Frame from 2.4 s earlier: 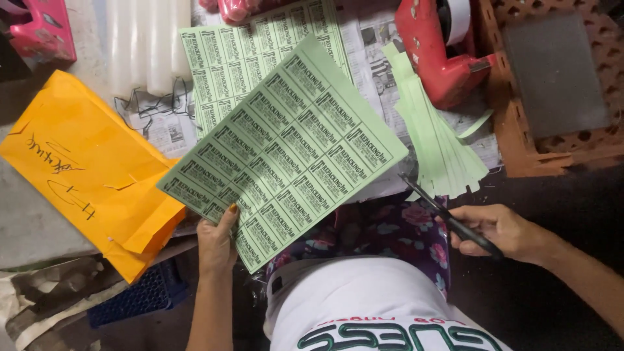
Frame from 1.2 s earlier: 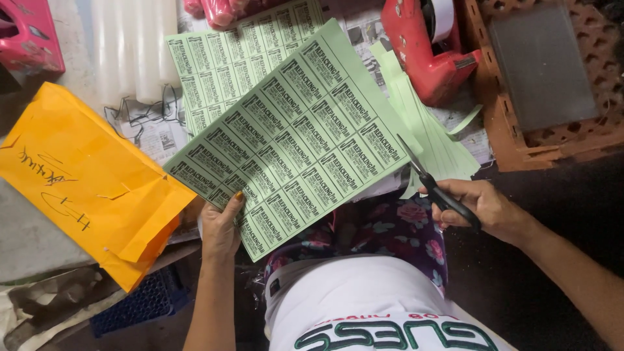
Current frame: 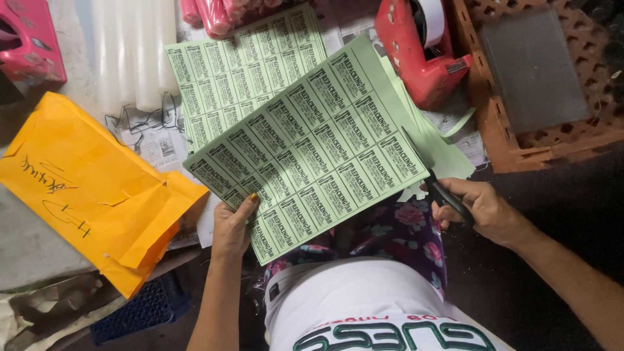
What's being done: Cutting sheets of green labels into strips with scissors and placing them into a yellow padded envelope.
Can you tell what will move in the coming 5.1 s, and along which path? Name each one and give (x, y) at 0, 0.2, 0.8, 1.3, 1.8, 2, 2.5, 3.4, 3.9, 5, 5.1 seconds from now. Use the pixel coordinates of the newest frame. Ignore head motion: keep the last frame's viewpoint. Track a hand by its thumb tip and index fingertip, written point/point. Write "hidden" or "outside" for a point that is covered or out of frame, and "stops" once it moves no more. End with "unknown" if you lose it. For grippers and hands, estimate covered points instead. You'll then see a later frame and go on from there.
black-handled scissors: (432, 179) (431, 180) (437, 168) (436, 164) (436, 155) (433, 148) (427, 126) (446, 103) (386, 166) (341, 187) (349, 186)
green label sheet: (307, 151) (308, 150) (328, 163) (334, 174) (338, 171) (336, 167) (340, 172) (299, 134) (262, 79) (244, 82) (244, 82)
yellow padded envelope: (93, 190) (93, 190) (93, 190) (93, 190) (93, 190) (93, 190) (93, 190) (93, 190) (93, 190) (78, 188) (86, 185)
left hand: (255, 199)/(252, 196) (255, 198)/(252, 199) (268, 201)/(269, 202) (272, 209)/(271, 216) (278, 210)/(273, 220) (277, 206)/(276, 212) (281, 201)/(278, 206) (246, 163)/(245, 167) (209, 92)/(196, 89) (131, 204)/(137, 189) (154, 198)/(148, 193)
right hand: (437, 214)/(429, 204) (437, 214)/(426, 193) (445, 205)/(429, 192) (451, 189)/(429, 188) (442, 184)/(423, 168) (439, 178)/(420, 163) (423, 150)/(422, 147) (439, 134)/(435, 116) (376, 199)/(382, 166) (347, 226)/(346, 188) (356, 224)/(354, 188)

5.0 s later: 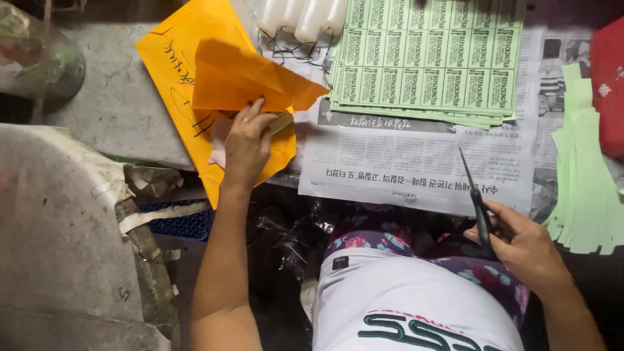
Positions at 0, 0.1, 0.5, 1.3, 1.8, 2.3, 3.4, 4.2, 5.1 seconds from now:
black-handled scissors: (477, 198) (486, 200) (488, 197) (484, 202) (481, 201) (479, 201) (477, 202) (455, 193) (511, 170)
green label sheet: hidden hidden hidden hidden hidden hidden hidden (322, 173) (413, 180)
left hand: (264, 128)/(275, 116) (278, 131)/(274, 124) (276, 134)/(269, 121) (267, 128)/(266, 120) (264, 123)/(268, 120) (263, 129)/(269, 127) (262, 127)/(269, 125) (395, 172)/(389, 174) (511, 159)/(496, 158)
right hand: (469, 239)/(478, 201) (478, 241)/(488, 204) (479, 239)/(491, 201) (477, 244)/(488, 206) (473, 241)/(483, 204) (475, 240)/(482, 204) (471, 243)/(481, 206) (436, 227)/(449, 195) (507, 202)/(517, 176)

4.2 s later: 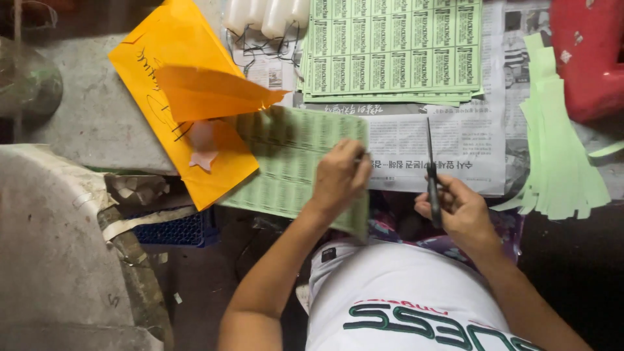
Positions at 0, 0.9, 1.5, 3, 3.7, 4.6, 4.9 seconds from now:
black-handled scissors: (432, 174) (484, 147) (487, 147) (617, 183) (584, 203) (569, 203) (566, 203)
green label sheet: (297, 166) (390, 165) (389, 174) (404, 122) (427, 104) (427, 107) (426, 116)
left hand: (369, 158)/(363, 160) (479, 134)/(467, 136) (320, 202)/(325, 196) (330, 164)/(328, 152) (357, 150)/(352, 132) (360, 151)/(355, 139) (359, 156)/(351, 137)
right hand: (416, 209)/(427, 177) (483, 179)/(491, 152) (472, 177)/(491, 150) (598, 219)/(604, 187) (600, 242)/(563, 209) (564, 244)/(553, 224) (564, 243)/(551, 212)

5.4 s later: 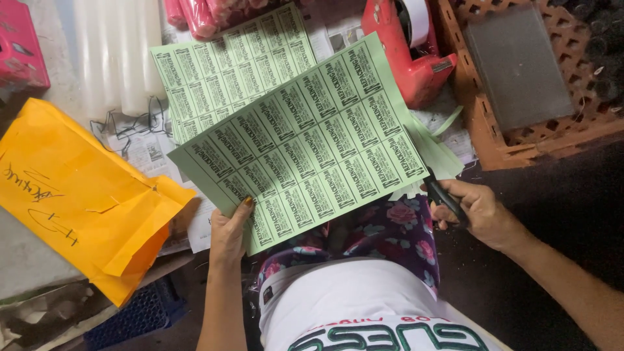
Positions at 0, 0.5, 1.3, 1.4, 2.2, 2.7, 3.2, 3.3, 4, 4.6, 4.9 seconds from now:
black-handled scissors: (431, 179) (437, 170) (437, 159) (438, 159) (426, 138) (417, 126) (424, 112) (408, 92) (342, 35) (324, 117) (349, 128)
green label sheet: (302, 146) (319, 160) (328, 166) (329, 166) (333, 171) (334, 174) (317, 176) (313, 186) (253, 122) (269, 173) (271, 182)
left hand: (250, 202)/(245, 184) (259, 210)/(259, 194) (265, 212)/(266, 198) (266, 212)/(267, 199) (270, 215)/(273, 206) (273, 212)/(276, 210) (259, 214)/(259, 202) (253, 214)/(259, 210) (37, 219)/(93, 188) (258, 235)/(266, 236) (252, 236)/(251, 239)
right hand: (432, 214)/(426, 196) (447, 199)/(428, 198) (446, 183)/(434, 189) (445, 184)/(425, 180) (432, 162)/(416, 160) (419, 140)/(417, 146) (410, 146)/(418, 123) (391, 141)/(405, 92) (322, 83)/(316, 39) (294, 139)/(314, 132) (333, 156)/(347, 137)

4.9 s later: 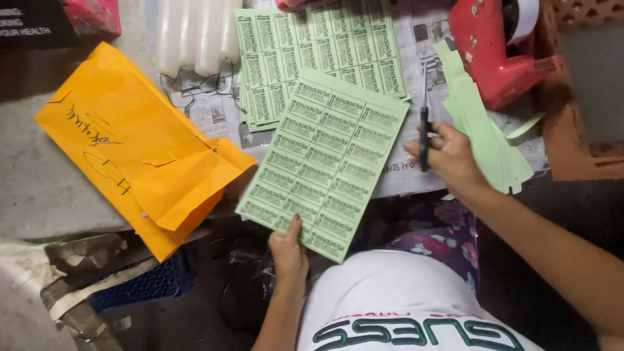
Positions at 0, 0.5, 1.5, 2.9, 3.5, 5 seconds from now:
black-handled scissors: (424, 119) (495, 194) (499, 180) (499, 179) (512, 170) (514, 143)
green label sheet: (325, 164) (311, 178) (371, 121) (384, 139) (401, 152) (412, 166)
left hand: (299, 214)/(296, 217) (268, 217)/(267, 222) (297, 166)/(296, 158) (310, 175)/(310, 174) (322, 184)/(323, 183) (330, 192)/(334, 187)
right hand: (405, 144)/(417, 128) (502, 227)/(493, 206) (517, 214)/(484, 191) (504, 213)/(492, 203) (523, 204)/(499, 198) (537, 168)/(489, 157)

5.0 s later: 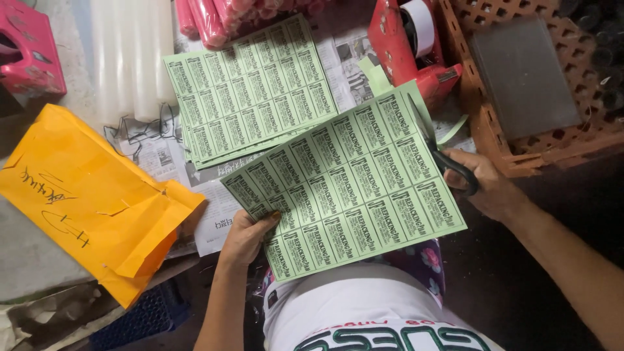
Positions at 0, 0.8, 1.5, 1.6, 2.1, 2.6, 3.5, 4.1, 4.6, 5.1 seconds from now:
black-handled scissors: (434, 150) (421, 134) (419, 128) (419, 127) (384, 185) (375, 203) (335, 199) stops
green label sheet: (344, 183) (341, 184) (308, 169) (282, 152) (256, 93) (253, 89) (237, 97) stops
left hand: (277, 217)/(280, 212) (281, 208)/(280, 206) (255, 200)/(257, 196) (234, 182)/(235, 174) (208, 113)/(198, 120) (197, 105)/(195, 107) (132, 224)/(138, 209) (160, 209)/(144, 205) (152, 208)/(148, 204) (142, 204)/(144, 206)
right hand: (451, 174)/(419, 164) (416, 152)/(414, 155) (418, 153)/(412, 135) (417, 157)/(412, 137) (385, 224)/(382, 184) (380, 237)/(374, 208) (347, 238)/(338, 205) (347, 234)/(339, 203) stops

